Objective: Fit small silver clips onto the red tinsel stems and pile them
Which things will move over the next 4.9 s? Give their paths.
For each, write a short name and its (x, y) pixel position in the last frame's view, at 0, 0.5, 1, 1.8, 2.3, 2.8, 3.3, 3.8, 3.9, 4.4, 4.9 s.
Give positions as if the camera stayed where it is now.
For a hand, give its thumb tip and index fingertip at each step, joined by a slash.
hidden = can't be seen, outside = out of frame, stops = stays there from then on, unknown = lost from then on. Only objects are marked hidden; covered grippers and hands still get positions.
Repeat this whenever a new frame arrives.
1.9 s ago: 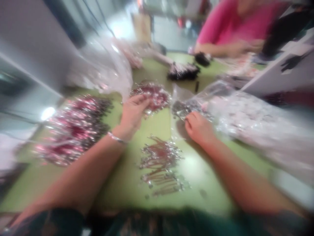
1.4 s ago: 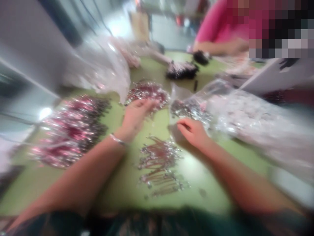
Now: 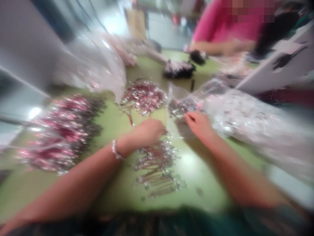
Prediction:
pile of red tinsel stems with clips: (158, 169) (158, 169) (158, 169) (158, 169) (160, 178) (162, 182) stops
red tinsel stem: hidden (162, 125) (163, 126) (166, 131) hidden hidden hidden hidden hidden hidden hidden
red tinsel stem: hidden hidden hidden hidden hidden (153, 119) (153, 122) (162, 121) (163, 123) (165, 130) hidden
left hand: (165, 133)/(162, 138) (166, 124)/(164, 129) (167, 125)/(165, 132) (166, 130)/(165, 133) (160, 157)/(148, 159) (154, 119)/(152, 120) (153, 126)/(152, 123) (164, 122)/(164, 127) (166, 123)/(165, 130) (166, 131)/(166, 136) (162, 123)/(161, 122)
right hand: (183, 118)/(183, 126) (179, 122)/(179, 124) (184, 122)/(183, 125) (173, 128)/(177, 138) (172, 136)/(174, 142) (178, 123)/(178, 128) (177, 124)/(176, 127) (176, 125)/(172, 126) (176, 125)/(172, 126) (174, 130)/(169, 133) (171, 139)/(172, 146)

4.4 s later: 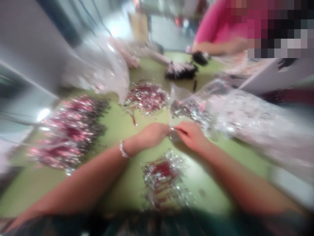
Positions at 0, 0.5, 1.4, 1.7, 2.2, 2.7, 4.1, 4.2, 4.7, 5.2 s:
red tinsel stem: hidden hidden (165, 120) (165, 123) (161, 119) (164, 123) (168, 129) (168, 129) (156, 156) (156, 156)
left hand: (169, 131)/(168, 136) (165, 123)/(163, 122) (164, 120)/(165, 122) (164, 123)/(166, 125) (161, 120)/(163, 120) (165, 124)/(166, 127) (170, 130)/(171, 133) (169, 131)/(172, 133) (158, 116)/(157, 117) (158, 116)/(159, 117)
right hand: (176, 130)/(171, 133) (173, 139)/(174, 146) (191, 121)/(192, 121) (191, 121)/(193, 123) (182, 121)/(176, 117) (183, 124)/(180, 126) (177, 128)/(178, 133) (177, 130)/(178, 135) (175, 136)/(179, 143) (183, 125)/(182, 124)

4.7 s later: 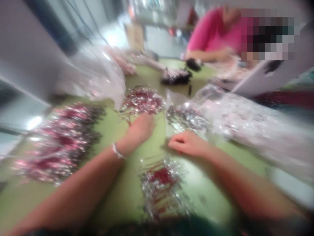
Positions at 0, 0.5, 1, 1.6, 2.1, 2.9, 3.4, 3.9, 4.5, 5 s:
red tinsel stem: hidden (158, 124) (157, 128) (151, 126) (158, 123) (164, 132) hidden hidden hidden hidden
small silver clip: hidden hidden hidden hidden (177, 125) (171, 131) hidden hidden hidden hidden
left hand: (155, 121)/(154, 122) (154, 121)/(156, 121) (154, 123)/(154, 126) (149, 127)/(149, 129) (158, 125)/(157, 128) (168, 132)/(168, 138) (160, 131)/(158, 133) (150, 122)/(144, 129) (154, 127)/(151, 129) (152, 113)/(154, 114)
right hand: (172, 140)/(176, 148) (180, 129)/(179, 129) (180, 131)/(180, 133) (180, 129)/(180, 131) (181, 129)/(180, 131) (175, 131)/(174, 134) (171, 140)/(174, 148) (183, 123)/(189, 132) (180, 128)/(179, 128) (182, 130)/(176, 132)

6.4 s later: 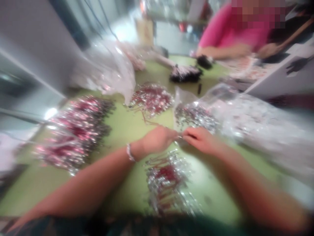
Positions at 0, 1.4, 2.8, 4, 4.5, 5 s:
red tinsel stem: (152, 122) (156, 120) (173, 127) hidden hidden hidden
left hand: (176, 138)/(175, 142) (155, 116)/(154, 119) (176, 128)/(175, 134) (164, 114)/(158, 122) (157, 112)/(154, 120) (161, 123)/(160, 126)
right hand: (184, 137)/(184, 142) (187, 127)/(184, 130) (185, 129)/(182, 131) (181, 141)/(186, 149) (189, 129)/(184, 129) (186, 130)/(184, 131)

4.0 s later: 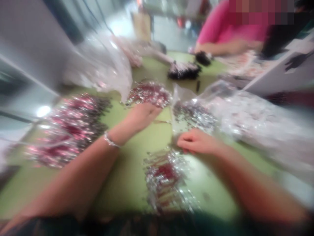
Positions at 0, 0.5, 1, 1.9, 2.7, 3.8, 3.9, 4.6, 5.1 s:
red tinsel stem: (162, 121) (162, 121) (163, 124) (161, 117) (159, 135) (171, 129) (171, 130) hidden hidden
red tinsel stem: hidden hidden hidden hidden hidden hidden hidden (154, 126) (164, 118)
left hand: (162, 112)/(156, 120) (155, 110)/(151, 118) (159, 121)/(158, 124) (161, 117)/(161, 120) (156, 127)/(158, 128) (175, 129)/(173, 137) (174, 130)/(173, 136) (145, 125)/(144, 126) (154, 115)/(156, 119)
right hand: (179, 139)/(185, 147) (187, 127)/(183, 127) (184, 128)/(182, 129) (182, 130)/(181, 131) (181, 130)/(182, 131) (182, 129)/(178, 131) (182, 131)/(179, 134) (187, 125)/(187, 130) (187, 125)/(187, 127)

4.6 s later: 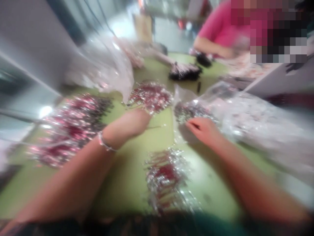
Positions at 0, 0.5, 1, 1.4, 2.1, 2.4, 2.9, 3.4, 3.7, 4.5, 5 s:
red tinsel stem: (155, 127) (165, 118) (174, 122) (175, 127) (173, 132) (174, 131) (174, 136) hidden hidden hidden hidden
small bunch of red tinsel stems: hidden hidden hidden hidden hidden hidden hidden (159, 101) (160, 107) (162, 111) (157, 112)
left hand: (145, 125)/(145, 127) (155, 116)/(157, 119) (177, 122)/(179, 118) (178, 120)/(179, 126) (174, 134)/(172, 137) (175, 133)/(174, 138) (173, 139)/(170, 142) (157, 104)/(162, 98) (159, 111)/(160, 112) (168, 115)/(170, 116) (156, 97)/(156, 99)
right hand: (188, 125)/(188, 131) (188, 125)/(188, 128) (178, 136)/(177, 139) (177, 136)/(176, 137) (183, 131)/(184, 136) (183, 130)/(185, 136) (180, 134)/(184, 142) (176, 142)/(185, 152) (190, 123)/(195, 132) (183, 125)/(179, 123) (188, 123)/(187, 126)

